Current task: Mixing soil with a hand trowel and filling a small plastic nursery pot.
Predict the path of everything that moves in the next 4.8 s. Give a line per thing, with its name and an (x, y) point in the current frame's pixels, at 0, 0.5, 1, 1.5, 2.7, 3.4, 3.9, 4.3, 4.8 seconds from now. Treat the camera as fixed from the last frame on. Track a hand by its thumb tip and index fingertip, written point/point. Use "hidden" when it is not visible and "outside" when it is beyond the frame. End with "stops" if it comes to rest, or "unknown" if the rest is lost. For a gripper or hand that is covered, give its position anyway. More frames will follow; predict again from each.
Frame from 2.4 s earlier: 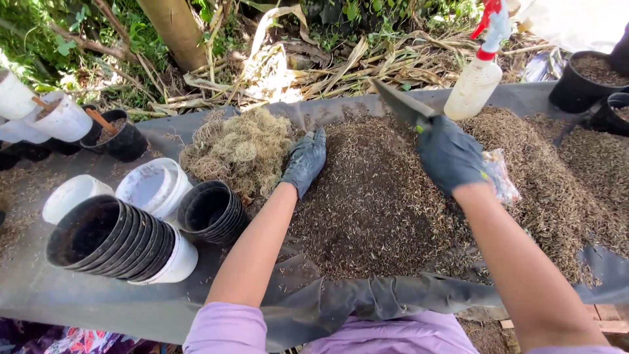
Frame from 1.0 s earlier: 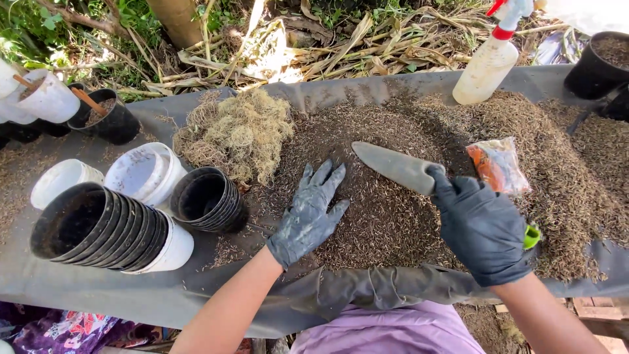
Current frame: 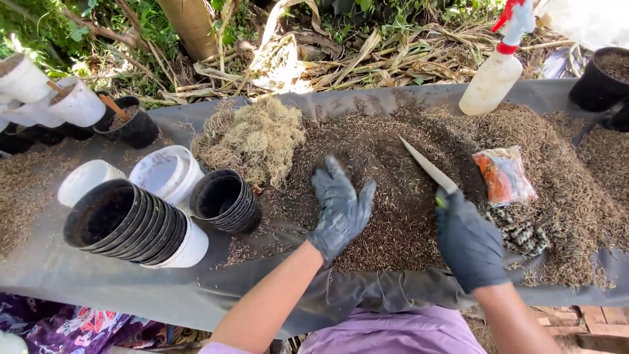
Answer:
hand trowel with green handle: (440, 179) (436, 194) (425, 236) (434, 150) (388, 177) (419, 175) (403, 180) (446, 190) (485, 160)
small black plastic nursery pot: (216, 196) (216, 196) (216, 196) (216, 196) (220, 186) (320, 175) (314, 161) stops
left hand: (374, 186)/(329, 162) (346, 181)/(336, 162) (330, 168)/(316, 149) (361, 182)/(339, 155) (255, 193)/(226, 173) (341, 198)/(326, 194) (340, 181)/(271, 128) (337, 174)/(253, 133) (337, 178)/(260, 142)
right hand: (445, 208)/(450, 206) (466, 219)/(457, 187) (452, 253)/(438, 227) (456, 164)/(456, 150) (410, 209)/(409, 178) (435, 195)/(445, 193) (437, 199)/(423, 173) (468, 213)/(465, 194) (507, 183)/(524, 190)

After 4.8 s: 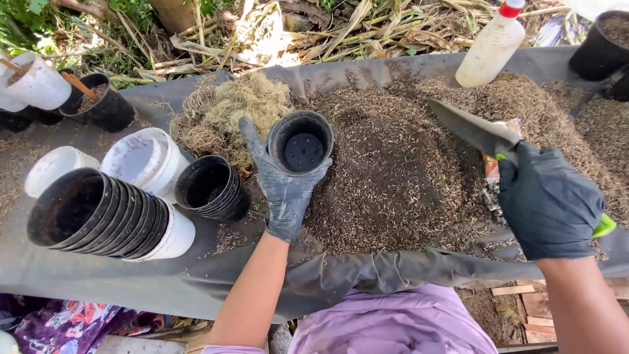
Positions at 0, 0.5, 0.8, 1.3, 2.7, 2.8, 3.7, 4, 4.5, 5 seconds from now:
hand trowel with green handle: (484, 135) (448, 150) (460, 116) (515, 204) (438, 118) (437, 116) (418, 173) (431, 140) (408, 141) (428, 142)
small black plastic nursery pot: (301, 144) (305, 158) (304, 175) (294, 196) (308, 194) stops
left hand: (329, 158)/(243, 123) (333, 181)/(254, 127) (333, 198)/(270, 151) (325, 218)/(267, 173) (338, 214)/(276, 175) (337, 214)/(275, 175) (335, 217)/(271, 181) (335, 217)/(270, 181) (332, 215)/(266, 181) (336, 213)/(273, 177)
right hand: (506, 158)/(523, 164) (465, 170)/(474, 168) (493, 145)/(499, 137) (546, 216)/(567, 232) (447, 151)/(474, 144) (445, 152)/(475, 142) (465, 185)/(450, 161) (461, 156)/(460, 136) (424, 147)/(436, 138) (436, 150)/(448, 147)

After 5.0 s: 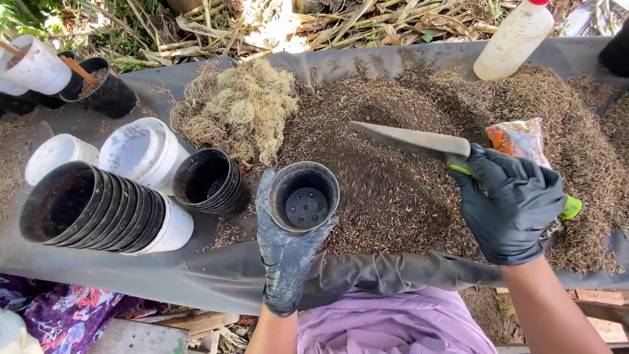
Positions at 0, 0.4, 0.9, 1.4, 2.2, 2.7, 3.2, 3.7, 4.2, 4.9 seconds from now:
hand trowel with green handle: (437, 146) (429, 148) (413, 179) (433, 157) (445, 157) (500, 179) (453, 176) (442, 178) (456, 154) (397, 138)
small black plastic nursery pot: (305, 198) (299, 198) (299, 202) (305, 202) (311, 195) (310, 197) (308, 198) (314, 182) (327, 165) (345, 168)
left hand: (336, 216)/(271, 177) (330, 213)/(267, 174) (309, 210)/(269, 185) (311, 202)/(272, 176) (318, 205)/(279, 178) (320, 202)/(282, 175) (320, 195)/(282, 167) (358, 193)/(297, 147) (357, 188)/(296, 144) (378, 188)/(334, 144)
right hand: (446, 154)/(459, 152) (446, 161)/(460, 157) (436, 186)/(444, 186) (457, 169)/(473, 170) (483, 190)/(474, 168) (554, 209)/(548, 185) (478, 187)/(484, 196) (468, 191)/(459, 195) (482, 155)/(489, 153) (453, 138)/(479, 153)

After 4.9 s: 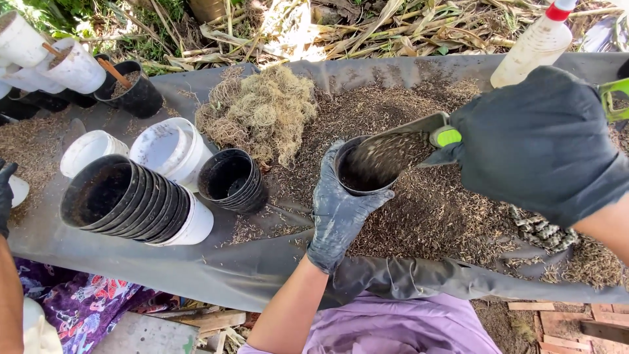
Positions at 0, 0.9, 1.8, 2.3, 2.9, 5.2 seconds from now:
hand trowel with green handle: (418, 140) (493, 178) (472, 152) (439, 170) (440, 193) (448, 150)
small black plastic nursery pot: (365, 167) (350, 176) (372, 181) (375, 188) (375, 186) (353, 175)
left hand: (397, 187)/(355, 143) (376, 198)/(325, 150) (394, 205)/(345, 152) (404, 202)/(373, 157) (396, 208)/(362, 156) (350, 185)/(341, 150)
right hand: (474, 140)/(499, 155) (543, 202)/(538, 200) (520, 160)/(519, 137) (473, 155)/(503, 162) (481, 184)/(488, 181) (480, 130)/(515, 139)

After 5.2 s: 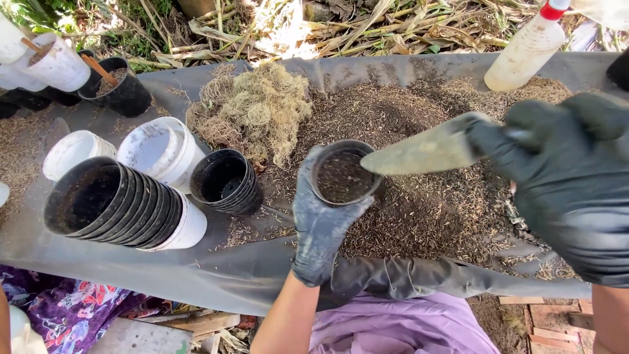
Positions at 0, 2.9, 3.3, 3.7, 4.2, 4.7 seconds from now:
hand trowel with green handle: (442, 148) (402, 150) (435, 138) (449, 140) (422, 143) (408, 118)
small black plastic nursery pot: (346, 173) (364, 159) (363, 160) (359, 165) stops
left hand: (343, 184)/(334, 148) (385, 182)/(338, 131) (380, 189)/(328, 133) (362, 205)/(310, 155) (325, 205)/(301, 174) (319, 206)/(300, 175)
right hand: (474, 127)/(509, 137) (490, 119)/(508, 135) (482, 137)/(494, 126) (475, 166)/(481, 154) (426, 126)/(437, 140) (248, 115)/(263, 108)

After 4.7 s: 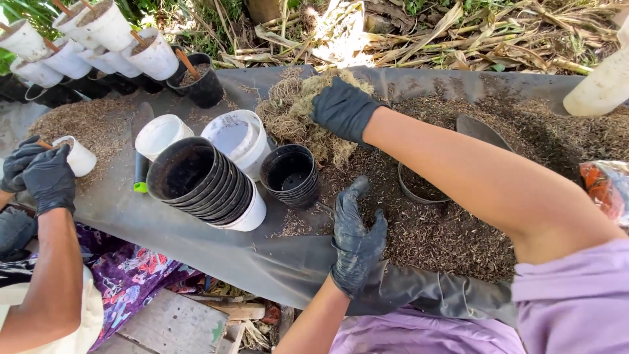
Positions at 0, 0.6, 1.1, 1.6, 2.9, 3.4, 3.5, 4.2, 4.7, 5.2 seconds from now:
hand trowel with green handle: (484, 135) (484, 135) (484, 135) (484, 135) (484, 135) (500, 172) (500, 172) (550, 115) (539, 141) (528, 120)
small black plastic nursery pot: (421, 185) (421, 185) (421, 185) (427, 178) (435, 171) (438, 169) (443, 170) (402, 194) (394, 190) (397, 196)
small tuft of pale moss: hidden (344, 82) (432, 171) hidden (430, 179) (430, 179) (430, 179) (394, 200) (388, 196) (389, 204)
left hand: (375, 211)/(363, 177) (354, 184)/(346, 167) (423, 209)/(389, 162) (448, 202)/(404, 146) (444, 204)/(401, 149) (459, 204)/(399, 138) (463, 203)/(403, 136) (410, 223)/(376, 164) (413, 225)/(357, 161) (417, 223)/(360, 165)
right hand: (312, 116)/(326, 112) (354, 75)/(343, 82) (433, 164)/(420, 161) (431, 147)/(439, 158) (463, 158)/(441, 170) (525, 213)/(536, 215) (521, 209)/(544, 212) (567, 149)/(574, 136) (547, 194)/(558, 164) (548, 144)/(555, 133)

